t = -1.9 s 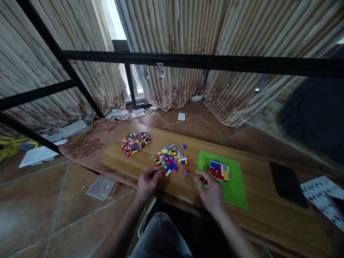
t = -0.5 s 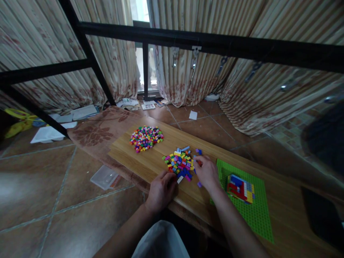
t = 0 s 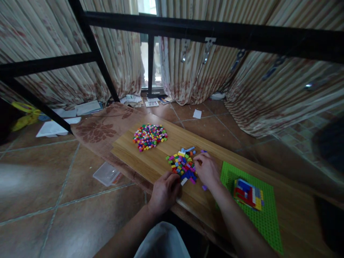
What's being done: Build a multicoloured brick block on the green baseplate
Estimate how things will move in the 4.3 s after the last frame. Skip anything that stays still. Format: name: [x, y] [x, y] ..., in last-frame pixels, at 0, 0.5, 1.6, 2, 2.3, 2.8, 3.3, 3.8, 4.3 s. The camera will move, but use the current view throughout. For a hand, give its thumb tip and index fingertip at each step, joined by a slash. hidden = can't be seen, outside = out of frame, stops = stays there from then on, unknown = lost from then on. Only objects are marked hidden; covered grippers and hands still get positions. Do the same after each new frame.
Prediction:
small red brick: hidden hidden hidden hidden [190, 169] [202, 176] [227, 196] [256, 223] [261, 236]
small lilac brick: hidden hidden hidden [195, 167] hidden hidden hidden [249, 220] [254, 233]
left hand: [179, 184]/[182, 180] [179, 184]/[182, 180] [176, 185]/[180, 182] [176, 185]/[179, 183] [176, 185]/[180, 183] [193, 188]/[193, 173] [222, 201]/[228, 197] [254, 229]/[258, 224] [261, 245]/[262, 241]
right hand: [196, 160]/[192, 160] [191, 159]/[188, 158] [192, 167]/[189, 163] [192, 170]/[190, 168] [194, 170]/[191, 169] [205, 181]/[205, 171] [230, 205]/[230, 191] [253, 229]/[252, 215] [261, 244]/[254, 230]

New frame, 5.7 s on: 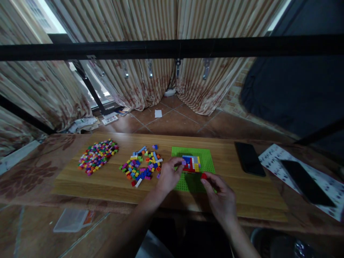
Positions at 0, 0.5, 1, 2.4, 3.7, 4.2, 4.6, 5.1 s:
small red brick: [204, 176] [206, 176] [206, 176] [202, 181] [189, 166] [189, 166] [188, 163] [162, 170]
left hand: [183, 165]/[187, 163] [186, 165]/[191, 162] [187, 165]/[188, 158] [183, 161]/[177, 157] [183, 165]/[188, 169] [184, 166]/[189, 170] [185, 163]/[189, 164] [163, 165]/[164, 167]
right hand: [204, 180]/[203, 174] [205, 180]/[205, 174] [205, 180]/[205, 175] [201, 186]/[201, 178] [188, 168]/[187, 165] [188, 167]/[187, 166] [188, 164]/[187, 162] [163, 173]/[161, 168]

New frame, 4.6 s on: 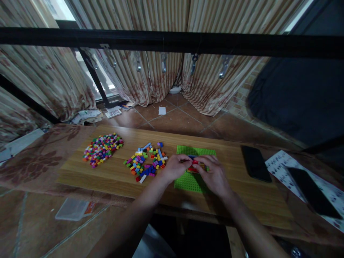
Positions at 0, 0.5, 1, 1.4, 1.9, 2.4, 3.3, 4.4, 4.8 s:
small red brick: [195, 163] [169, 167] hidden hidden hidden hidden hidden hidden hidden
small lilac brick: [163, 174] [163, 174] [163, 174] [163, 174] [195, 165] stops
left hand: [192, 162]/[195, 164] [170, 162]/[170, 164] [143, 163]/[147, 163] [139, 164]/[142, 163] [159, 172]/[161, 171] [181, 168]/[184, 167] [191, 170]/[195, 167] [181, 175]/[183, 168] [148, 187]/[152, 185]
right hand: [195, 163]/[193, 161] [169, 170]/[167, 165] [167, 179]/[164, 175] [163, 176]/[161, 174] [194, 167]/[194, 164] [195, 167]/[193, 165] [204, 163]/[208, 157] [201, 163]/[207, 158] [182, 176]/[182, 167]

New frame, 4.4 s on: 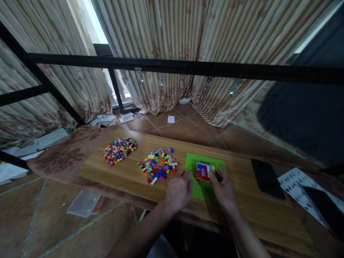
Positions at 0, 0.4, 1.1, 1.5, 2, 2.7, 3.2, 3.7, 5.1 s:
small light blue brick: hidden hidden hidden hidden [150, 169] [157, 167] [183, 181] [199, 169] hidden
left hand: [191, 181]/[193, 174] [160, 189]/[164, 187] [153, 184]/[158, 181] [152, 185]/[157, 183] [152, 187]/[157, 186] [152, 183]/[156, 180] [184, 178]/[183, 187] [193, 167]/[195, 170] [198, 170]/[198, 164]
right hand: [211, 172]/[217, 167] [193, 181]/[193, 173] [171, 170]/[168, 167] [173, 166]/[171, 164] [153, 169]/[147, 166] [158, 167]/[155, 165] [184, 184]/[180, 179] [202, 170]/[199, 167] [204, 167]/[213, 161]

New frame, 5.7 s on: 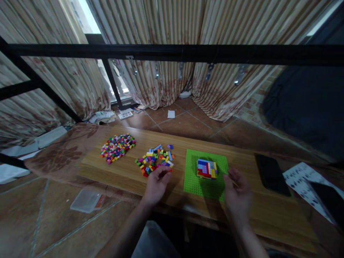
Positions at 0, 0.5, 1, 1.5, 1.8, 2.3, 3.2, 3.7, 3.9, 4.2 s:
small light blue brick: hidden hidden hidden [151, 166] [172, 184] [193, 181] [202, 169] stops
left hand: [171, 173]/[172, 170] [149, 185]/[152, 182] [147, 182]/[148, 177] [147, 180]/[147, 176] [171, 183]/[172, 183] [194, 181]/[193, 181] [200, 169]/[200, 169] [200, 169]/[201, 172] stops
right hand: [226, 175]/[231, 170] [170, 183]/[166, 178] [149, 169]/[145, 169] [154, 168]/[152, 167] [177, 186]/[171, 183] [196, 184]/[192, 179] [217, 171]/[215, 167] [211, 167]/[212, 163] stops

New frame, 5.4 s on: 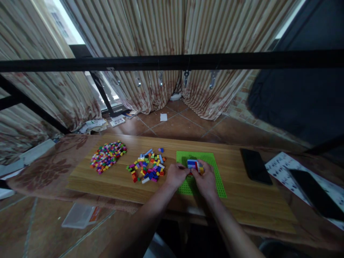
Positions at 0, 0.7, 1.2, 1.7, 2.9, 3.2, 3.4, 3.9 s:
long light blue brick: [148, 153] [148, 153] [148, 153] [148, 153] [149, 153] [176, 165] [211, 168] [208, 175]
left hand: [189, 170]/[189, 173] [177, 187]/[179, 186] [143, 190]/[148, 187] [147, 185]/[137, 167] [145, 181]/[139, 166] [143, 179]/[140, 166] [144, 179]/[141, 167] [141, 161]/[138, 157]
right hand: [194, 168]/[198, 161] [190, 157]/[191, 150] [179, 163]/[182, 158] [176, 168]/[181, 162] [147, 155]/[148, 157] [177, 165]/[176, 162] [212, 173]/[209, 167] [213, 180]/[210, 175]

